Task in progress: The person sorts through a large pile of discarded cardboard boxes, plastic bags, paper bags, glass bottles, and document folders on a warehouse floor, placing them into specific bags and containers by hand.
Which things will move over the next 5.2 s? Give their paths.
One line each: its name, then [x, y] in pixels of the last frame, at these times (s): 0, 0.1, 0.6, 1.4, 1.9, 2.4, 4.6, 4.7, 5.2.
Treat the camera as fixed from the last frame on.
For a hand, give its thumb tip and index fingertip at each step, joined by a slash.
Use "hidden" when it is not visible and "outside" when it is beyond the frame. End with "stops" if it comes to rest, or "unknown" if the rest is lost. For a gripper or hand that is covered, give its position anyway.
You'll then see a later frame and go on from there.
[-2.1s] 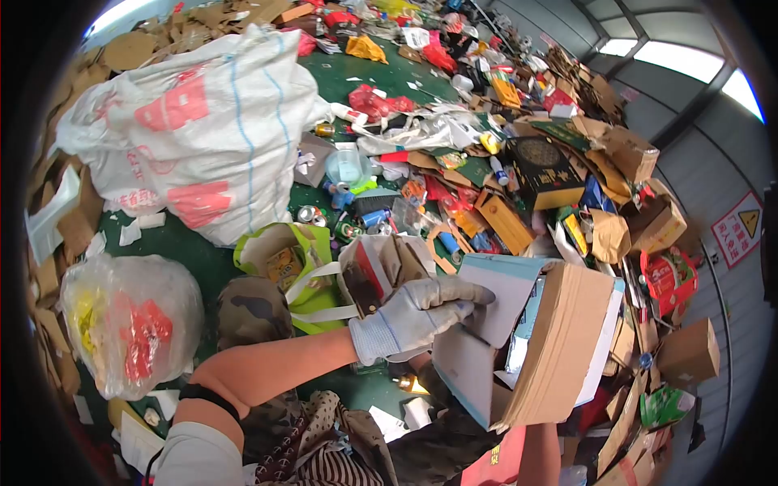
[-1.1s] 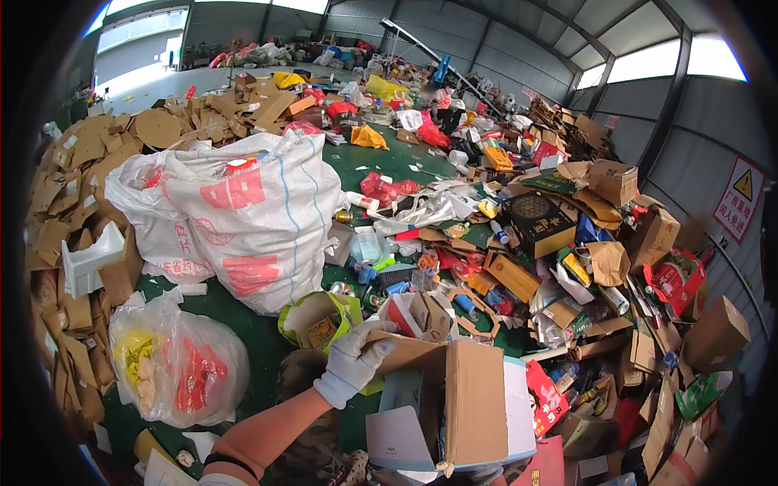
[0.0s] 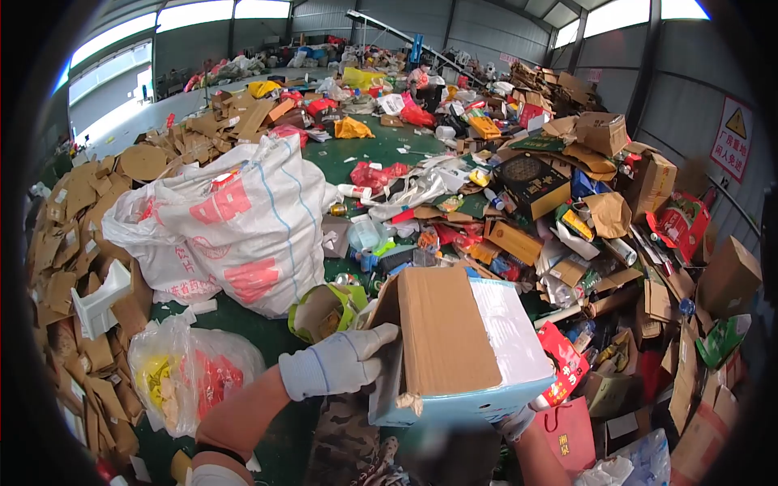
light blue and white cardboard box: [452, 346] [456, 352] [409, 344] [432, 345] [426, 370] [380, 321] hidden [237, 382] hidden
left hand: [379, 360]/[398, 334] [380, 379]/[400, 354] [362, 391]/[378, 389] [387, 413]/[392, 397] [357, 420]/[358, 411] [372, 417]/[386, 398] unknown

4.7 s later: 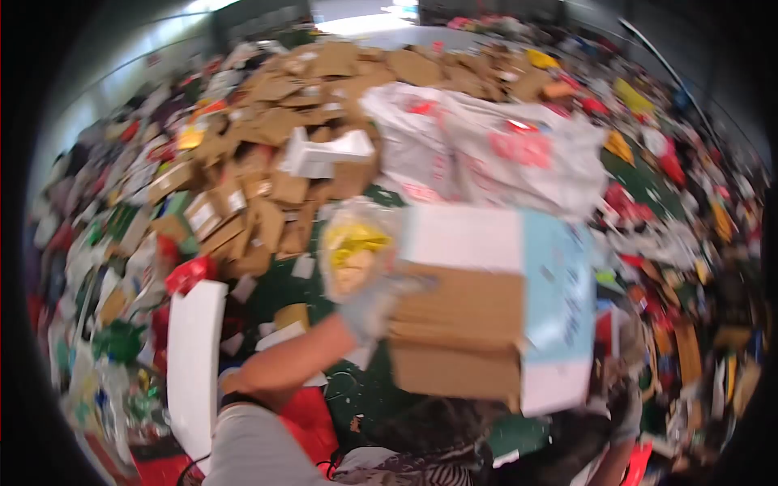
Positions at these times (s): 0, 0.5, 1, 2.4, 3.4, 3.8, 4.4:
brown cardboard cut-out frame: [646, 364] [646, 364] [646, 364] [646, 364] [623, 362] [661, 354] [691, 321]
white tote bag filled with cardboard: [600, 341] [600, 341] [600, 341] [622, 348] [647, 328] [641, 342] [620, 356]
left hand: [412, 288]/[428, 287] [407, 233]/[417, 236] [616, 365]/[615, 374] [637, 321]/[636, 319] [638, 303]/[637, 300] [639, 309]/[638, 305] [631, 348]/[636, 323]
right hand: [635, 379]/[626, 373] outside outside [646, 386]/[651, 383] [616, 384]/[620, 366] [667, 360]/[669, 356] [694, 348]/[694, 337]

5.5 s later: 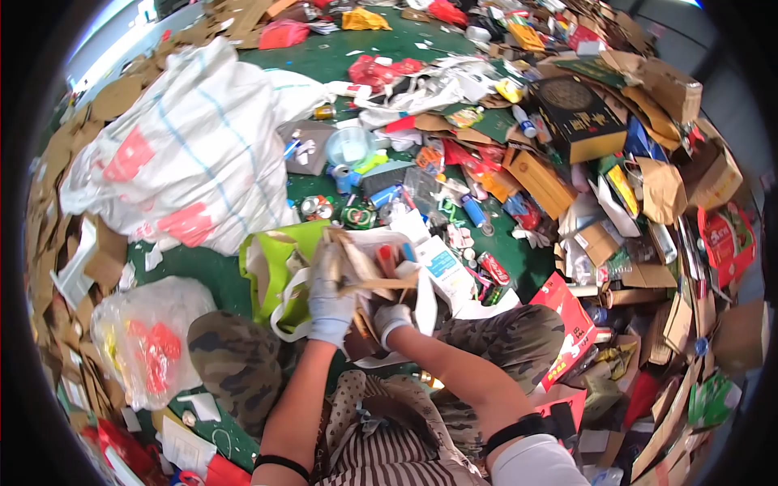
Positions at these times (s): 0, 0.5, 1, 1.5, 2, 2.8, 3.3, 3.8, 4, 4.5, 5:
brown cardboard cut-out frame: [374, 277] [363, 290] stops
small white printed carton: [445, 270] [433, 257] [467, 227] [438, 337] [402, 370] [410, 398] [440, 382] [484, 291] [429, 333] [448, 353] [431, 290]
white tote bag filled with cardboard: [374, 298] [384, 290] [371, 288] [371, 288] [371, 288] [371, 288] [371, 288] [364, 290] [351, 282] [359, 278] [367, 277]
left hand: [349, 281]/[332, 249] [367, 285]/[349, 249] [334, 315]/[308, 266] [429, 377]/[398, 278] [392, 395]/[347, 346] [424, 435]/[391, 385] [390, 416]/[363, 352] [366, 321]/[335, 309] [363, 314]/[329, 304] [374, 312]/[354, 308] [385, 320]/[355, 309]
right hand: [382, 323]/[384, 316] [446, 256]/[462, 237] [484, 246]/[486, 236] [474, 389]/[461, 339] [403, 402]/[420, 353] [427, 428]/[420, 381] [468, 412]/[462, 371] [468, 352]/[499, 318] [417, 408]/[444, 379] [431, 400]/[453, 369] [407, 293]/[425, 264]

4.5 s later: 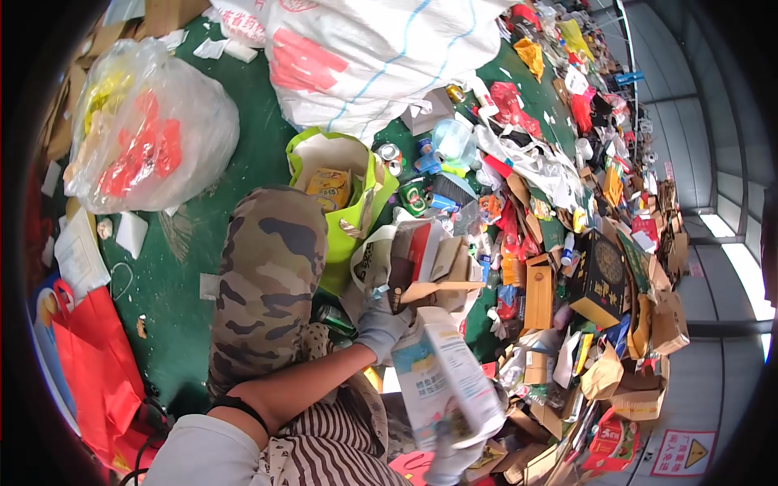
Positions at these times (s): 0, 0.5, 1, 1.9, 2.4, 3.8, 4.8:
small white printed carton: [444, 383] [474, 329] [490, 305] hidden hidden hidden hidden
white tote bag filled with cardboard: [416, 270] [422, 274] [429, 266] [435, 286] [445, 262] [419, 239] hidden
left hand: [408, 308]/[387, 287] [407, 319]/[392, 290] [409, 320]/[397, 299] [414, 328]/[405, 297] [425, 315]/[410, 288] [404, 254]/[387, 235] unknown
right hand: [447, 422]/[475, 407] [491, 337]/[514, 326] [506, 305]/[522, 300] [448, 307]/[477, 288] [440, 284]/[450, 285] [530, 280]/[533, 271] [463, 229]/[465, 224]

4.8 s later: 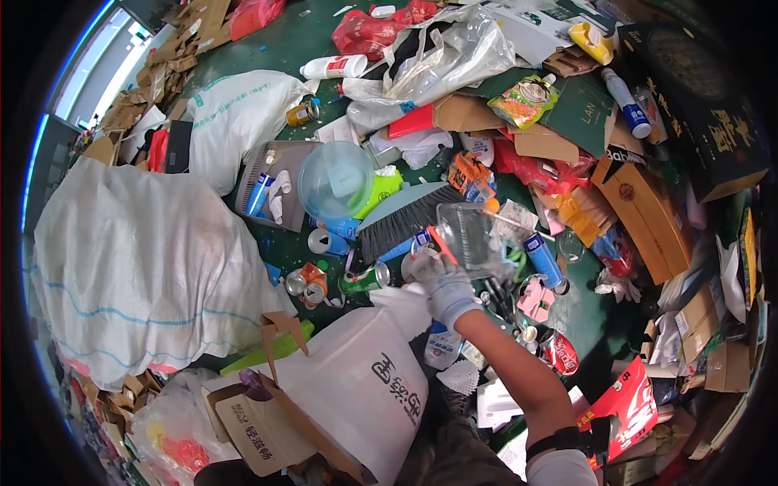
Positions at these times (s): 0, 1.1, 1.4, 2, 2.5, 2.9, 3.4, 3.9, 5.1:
round white downlight with orange clips: hidden [508, 307] [502, 302] [487, 292] [461, 298] [425, 269] stops
folded white paper sheet: hidden hidden hidden hidden hidden [533, 319] [537, 304] [537, 277] [492, 387]
flattened cardboard with yellow tape: [583, 214] [583, 214] [583, 214] [583, 214] [583, 214] [583, 214] [583, 214] [583, 214] [544, 296]
right hand: [431, 290]/[430, 277] [528, 318]/[507, 293] [514, 312]/[485, 298] [510, 312]/[483, 301] [489, 311]/[467, 311] [528, 323]/[526, 318] [530, 308]/[542, 299] [542, 286]/[550, 271] [551, 365]/[548, 361]

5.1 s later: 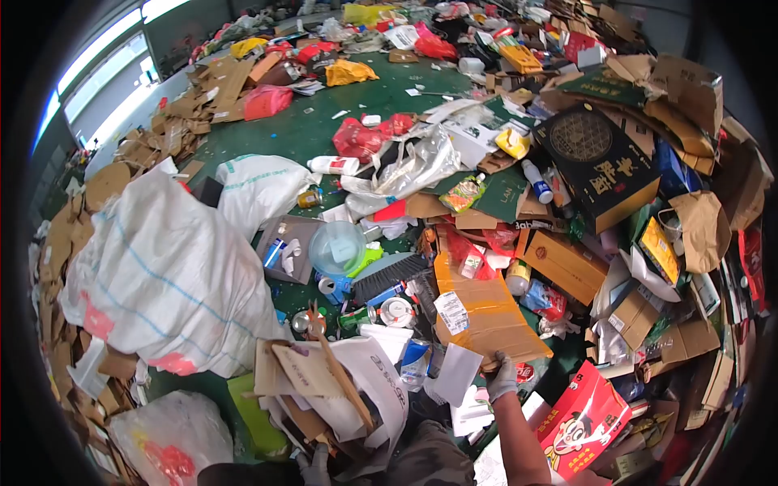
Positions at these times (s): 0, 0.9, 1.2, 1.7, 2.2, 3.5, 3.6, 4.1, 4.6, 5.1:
folded white paper sheet: [457, 373] hidden hidden hidden hidden [422, 348] [422, 348] [422, 348] hidden hidden
flattened cardboard with yellow tape: [484, 310] outside [429, 474] [348, 471] hidden hidden hidden hidden hidden hidden
long flattened cardboard box with shipping label: [633, 316] hidden hidden hidden hidden [631, 316] [631, 318] [620, 321] [458, 464] outside
left hand: [318, 448]/[302, 441] outside outside/[394, 463] outside unknown
right hand: [499, 355]/[497, 354] outside outside outside unknown

